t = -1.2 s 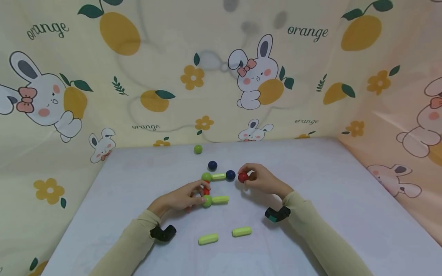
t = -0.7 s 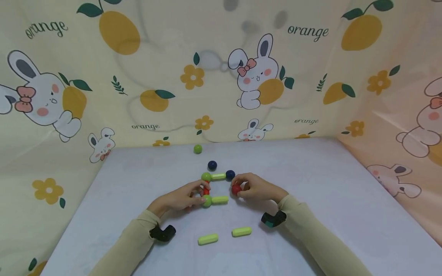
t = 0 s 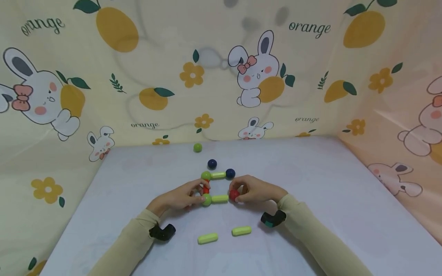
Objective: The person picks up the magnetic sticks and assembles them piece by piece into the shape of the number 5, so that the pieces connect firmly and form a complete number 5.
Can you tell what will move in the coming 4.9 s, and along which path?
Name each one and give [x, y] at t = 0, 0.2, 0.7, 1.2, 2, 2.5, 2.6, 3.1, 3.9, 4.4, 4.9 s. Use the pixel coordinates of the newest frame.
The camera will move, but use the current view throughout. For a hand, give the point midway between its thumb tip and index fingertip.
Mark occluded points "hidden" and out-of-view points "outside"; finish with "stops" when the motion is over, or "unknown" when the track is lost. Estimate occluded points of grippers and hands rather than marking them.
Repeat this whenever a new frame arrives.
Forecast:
right hand: [237, 196] [237, 197] [236, 197] [235, 195] [235, 193] [235, 193] [235, 193] [235, 191] [235, 184] [238, 211] [241, 229]

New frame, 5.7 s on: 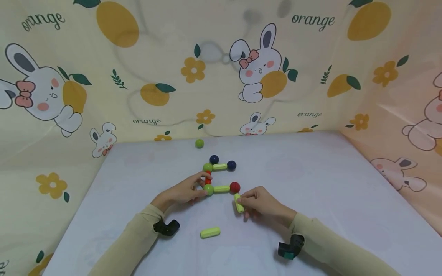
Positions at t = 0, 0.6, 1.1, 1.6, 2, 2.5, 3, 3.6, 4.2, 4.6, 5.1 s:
left hand: [214, 186] [214, 186] [214, 186] [214, 186] [214, 186] [214, 186] [211, 183] [199, 161] [200, 146] [203, 139] [203, 149]
right hand: [240, 204] [239, 200] [241, 196] [238, 188] stops

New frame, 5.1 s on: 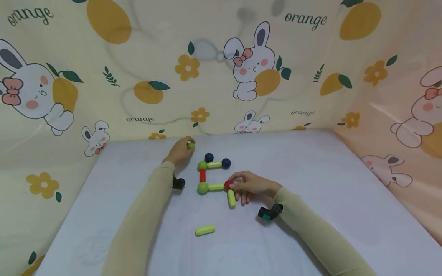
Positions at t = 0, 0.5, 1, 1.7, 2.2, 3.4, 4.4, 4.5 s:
green magnetic ball: [191, 145] [183, 147] [191, 150] [210, 170] [219, 187] [236, 212] stops
left hand: [197, 147] [190, 146] [198, 150] [217, 171] [226, 188] [233, 215] [220, 209] [220, 210]

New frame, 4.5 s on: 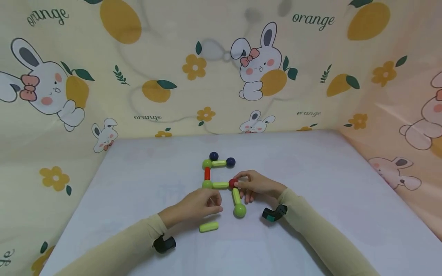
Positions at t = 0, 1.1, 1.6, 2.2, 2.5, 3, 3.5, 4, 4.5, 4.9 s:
light green magnetic stick: [209, 227] [209, 224] [217, 213] [224, 212] stops
dark blue magnetic ball: [213, 156] [213, 156] [213, 156] [213, 156] [213, 156] [213, 156] [213, 156] [215, 157] [215, 156] [207, 149]
left hand: [224, 208] [215, 225] [222, 215] [229, 214] [229, 211] [224, 182] [218, 158] [217, 152] [219, 154] [212, 148]
right hand: [237, 183] [242, 210] stops

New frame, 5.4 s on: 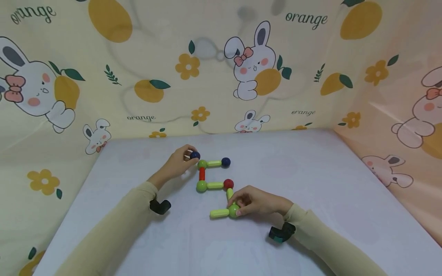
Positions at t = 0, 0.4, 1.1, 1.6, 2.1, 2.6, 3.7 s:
dark blue magnetic ball: [195, 156] [195, 171] [200, 197] [200, 205] [201, 209] [202, 212] [204, 215]
left hand: [202, 156] [202, 171] [207, 197] [207, 208] [208, 211] [208, 214] [210, 215]

